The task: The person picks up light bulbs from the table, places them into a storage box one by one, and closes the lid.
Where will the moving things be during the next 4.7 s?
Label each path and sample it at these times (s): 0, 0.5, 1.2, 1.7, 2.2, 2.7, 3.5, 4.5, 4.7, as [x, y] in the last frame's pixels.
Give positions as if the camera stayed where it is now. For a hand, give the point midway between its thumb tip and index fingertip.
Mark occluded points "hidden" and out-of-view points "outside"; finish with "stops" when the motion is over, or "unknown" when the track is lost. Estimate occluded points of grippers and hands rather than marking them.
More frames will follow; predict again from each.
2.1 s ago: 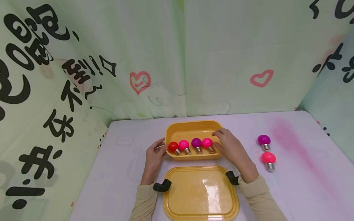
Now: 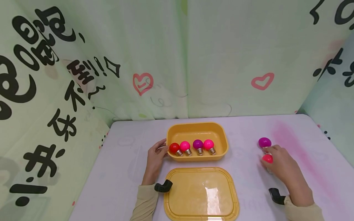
coral-pink light bulb: [268, 160] [268, 161] [256, 154] [245, 148] [233, 141] [222, 138] [216, 141] stops
right hand: [265, 155] [265, 158] [254, 154] [243, 148] [232, 141] [222, 138] [217, 139] stops

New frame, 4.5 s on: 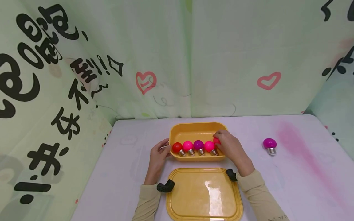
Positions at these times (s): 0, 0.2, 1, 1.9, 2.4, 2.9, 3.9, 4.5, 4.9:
purple light bulb: [270, 145] [270, 145] [270, 145] [270, 145] [270, 145] [272, 144] [264, 141] [246, 135] [238, 132]
right hand: [219, 140] [219, 139] [233, 138] [257, 141] [263, 142] [271, 143] [263, 140] [246, 135] [238, 133]

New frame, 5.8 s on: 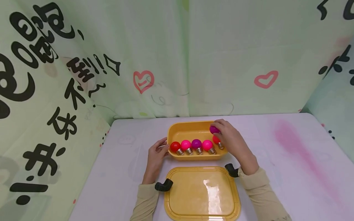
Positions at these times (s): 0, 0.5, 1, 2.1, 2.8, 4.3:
purple light bulb: [215, 130] [208, 132] [205, 132] [202, 135] [202, 136] [205, 135]
left hand: [174, 140] [174, 140] [173, 140] [173, 141] [173, 141] [168, 147]
right hand: [216, 131] [210, 132] [207, 133] [204, 135] [203, 136] [223, 143]

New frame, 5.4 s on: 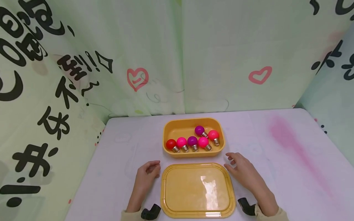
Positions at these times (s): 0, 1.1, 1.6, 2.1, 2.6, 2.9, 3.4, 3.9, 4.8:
yellow plastic box lid: [198, 190] [198, 190] [198, 189] [196, 183] [196, 176] [195, 170] [196, 159] [195, 148] [195, 143]
left hand: [165, 163] [170, 173] [168, 172] [166, 166] [165, 160] [164, 155] [164, 149] [163, 143] [163, 143]
right hand: [228, 160] [226, 169] [227, 167] [227, 163] [228, 156] [230, 151] [233, 145] [233, 139] [234, 133]

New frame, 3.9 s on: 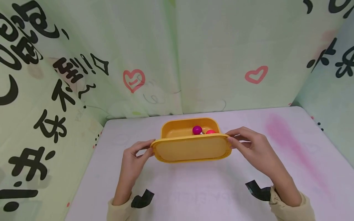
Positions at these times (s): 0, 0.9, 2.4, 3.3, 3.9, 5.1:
yellow plastic box lid: [192, 149] [192, 143] [193, 140] [192, 140] [191, 136] [191, 136]
left hand: [160, 144] [160, 143] [165, 143] [167, 143] [167, 138] [167, 137]
right hand: [229, 138] [230, 133] [227, 136] [225, 137] [223, 135] [222, 134]

